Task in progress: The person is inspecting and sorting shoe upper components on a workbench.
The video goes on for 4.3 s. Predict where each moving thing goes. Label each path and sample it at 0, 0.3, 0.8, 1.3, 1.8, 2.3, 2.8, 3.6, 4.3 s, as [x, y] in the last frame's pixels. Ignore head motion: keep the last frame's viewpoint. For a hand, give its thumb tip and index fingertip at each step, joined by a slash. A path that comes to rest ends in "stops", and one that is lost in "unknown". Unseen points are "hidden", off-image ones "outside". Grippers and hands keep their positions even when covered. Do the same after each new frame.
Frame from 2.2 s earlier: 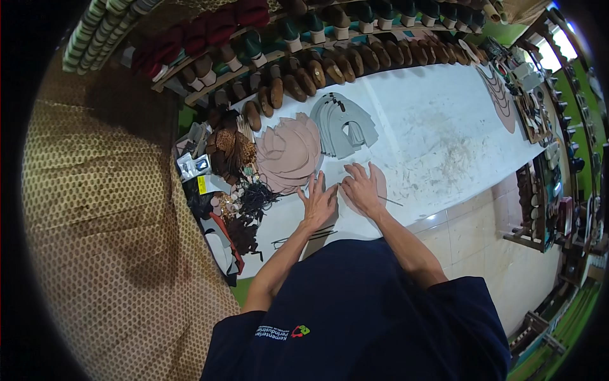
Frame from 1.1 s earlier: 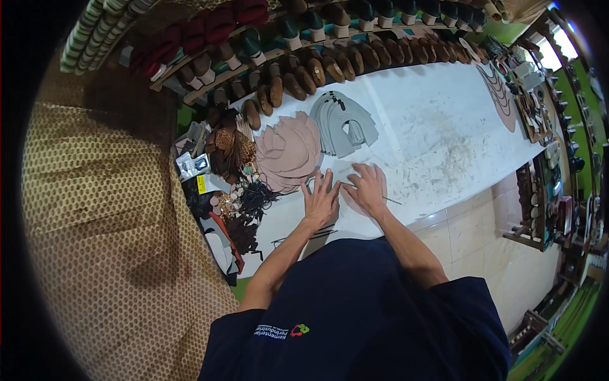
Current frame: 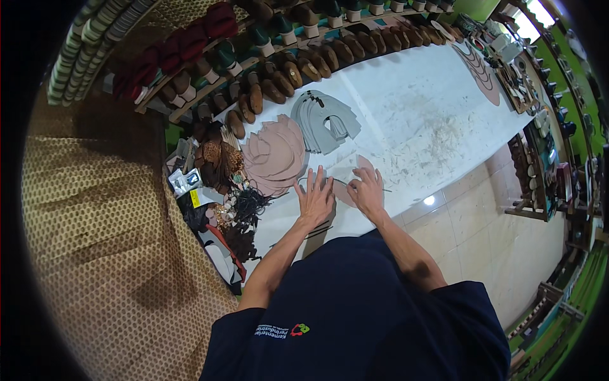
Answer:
pink U-shaped shoe upper: [344, 195] [345, 195] [344, 195] [344, 194] [345, 196] [356, 197] [358, 198] stops
thin black cord: [342, 182] [342, 182] [342, 183] [343, 185] [344, 186] [350, 190] [353, 187] stops
right hand: [349, 186]/[352, 185] [349, 187]/[352, 186] [348, 189]/[350, 189] [347, 190]/[350, 189] [347, 190]/[350, 187] [368, 194]/[369, 188] [368, 190]/[370, 188] [366, 188]/[368, 186] [365, 183]/[366, 181]

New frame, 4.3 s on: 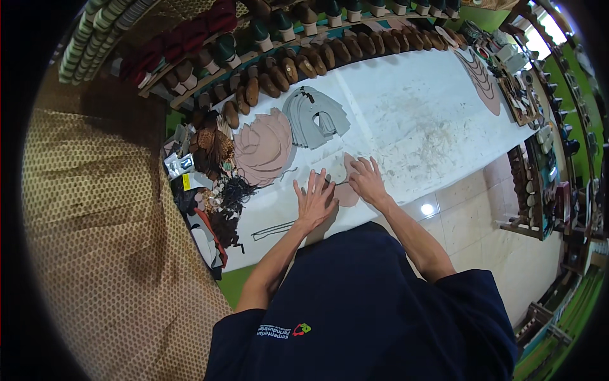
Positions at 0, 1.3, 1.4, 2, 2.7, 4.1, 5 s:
right hand: [350, 182]/[352, 179] [359, 184]/[364, 175] [361, 185]/[365, 176] [370, 187]/[372, 186] [373, 171]/[368, 163] [362, 158]/[361, 156] [354, 155]/[354, 153]

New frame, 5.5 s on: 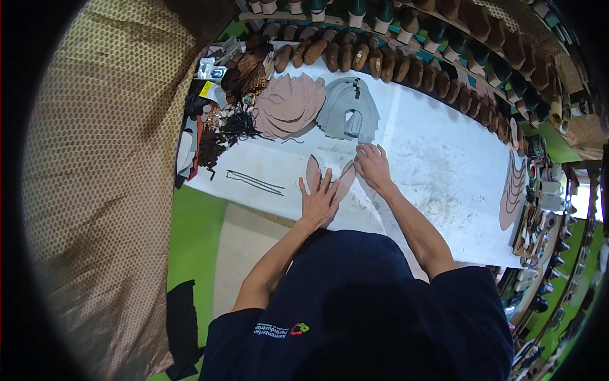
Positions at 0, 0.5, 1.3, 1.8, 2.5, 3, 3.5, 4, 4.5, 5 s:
left hand: [337, 199]/[338, 180] [339, 196]/[341, 180] [344, 195]/[342, 180] [342, 194]/[342, 179] [344, 190]/[344, 177] [344, 189]/[346, 175] [344, 186]/[344, 173] [345, 185]/[345, 171] [344, 186]/[345, 170] [340, 188]/[340, 168]

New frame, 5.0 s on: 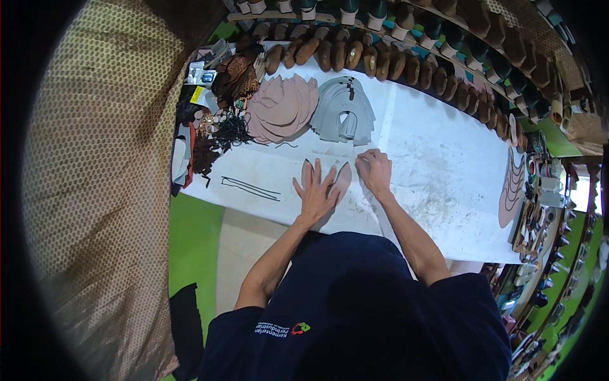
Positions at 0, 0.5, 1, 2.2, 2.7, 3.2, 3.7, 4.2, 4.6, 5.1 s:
pink U-shaped shoe upper: [335, 192] [326, 198] [325, 198] [311, 188] [319, 193] [357, 203] [440, 255] [479, 261] [494, 246] [501, 228]
thin black cord: [326, 184] [324, 187] [324, 186] [316, 177] [321, 184] [361, 194] [442, 246] [481, 253] [496, 239] [501, 221]
left hand: [336, 191]/[334, 170] [315, 199]/[310, 183] [314, 199]/[311, 183] [308, 183]/[309, 159] [308, 183]/[305, 176] [344, 185]/[340, 182] [425, 232]/[421, 228] [467, 241]/[464, 237] [479, 230]/[476, 227] [484, 212]/[482, 211]
right hand: [356, 163]/[358, 159] [349, 178]/[343, 164] [343, 191]/[335, 179] [317, 193]/[320, 176] [344, 190]/[349, 189] [381, 203]/[383, 203] [452, 253]/[453, 252] [488, 261]/[489, 261] [500, 247]/[501, 247] [507, 225]/[508, 225]

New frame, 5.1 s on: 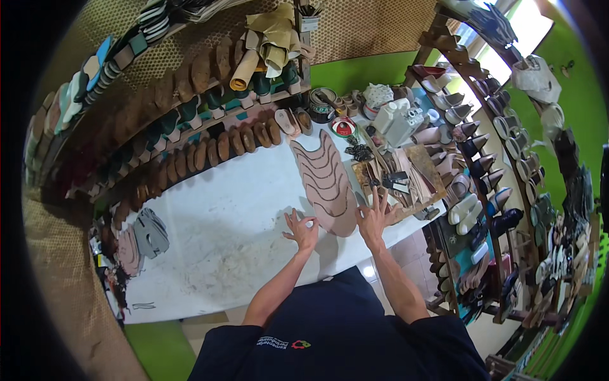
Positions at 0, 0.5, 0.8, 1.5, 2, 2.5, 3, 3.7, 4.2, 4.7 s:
pink U-shaped shoe upper: [339, 224] [336, 221] [337, 222] [337, 221] [337, 219] [331, 210] [337, 220] stops
left hand: [318, 221]/[316, 221] [313, 215]/[310, 216] [312, 216]/[310, 217] [310, 215]/[309, 216] [317, 217]/[306, 208] [306, 238]/[289, 228] [247, 289]/[226, 283] unknown
right hand: [357, 210]/[359, 209] [352, 208]/[354, 208] [352, 207]/[353, 206] [353, 207]/[355, 206] [343, 223]/[343, 213] [325, 232]/[324, 222] [259, 276]/[256, 268] [185, 290]/[182, 286] [145, 258]/[142, 254] [131, 245]/[132, 242]

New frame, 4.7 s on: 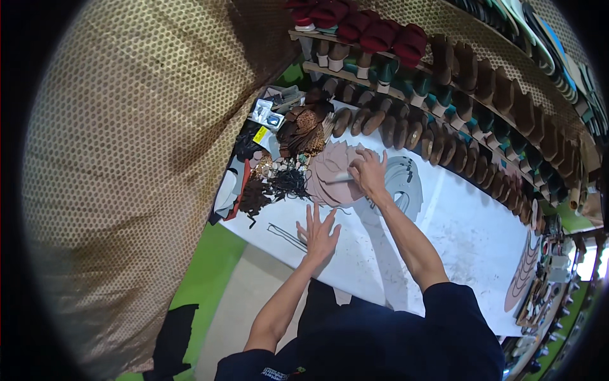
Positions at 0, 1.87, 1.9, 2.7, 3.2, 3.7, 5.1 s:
pink U-shaped shoe upper: [343, 171] [365, 255] [365, 255] [363, 256] [363, 256] [363, 256] [361, 251]
thin black cord: hidden [303, 240] [303, 240] [330, 247] [358, 259] [364, 262] [364, 259]
left hand: [339, 229]/[334, 210] [314, 240]/[319, 235] [314, 241]/[319, 235] [328, 253]/[327, 249] [340, 255]/[340, 250] [341, 243]/[346, 238] [338, 235]/[353, 228]
right hand: [350, 171]/[352, 168] [347, 271]/[351, 267] [343, 268]/[347, 264] [349, 257]/[354, 255] [389, 284]/[392, 283] [393, 288]/[396, 284] [356, 243]/[359, 243]

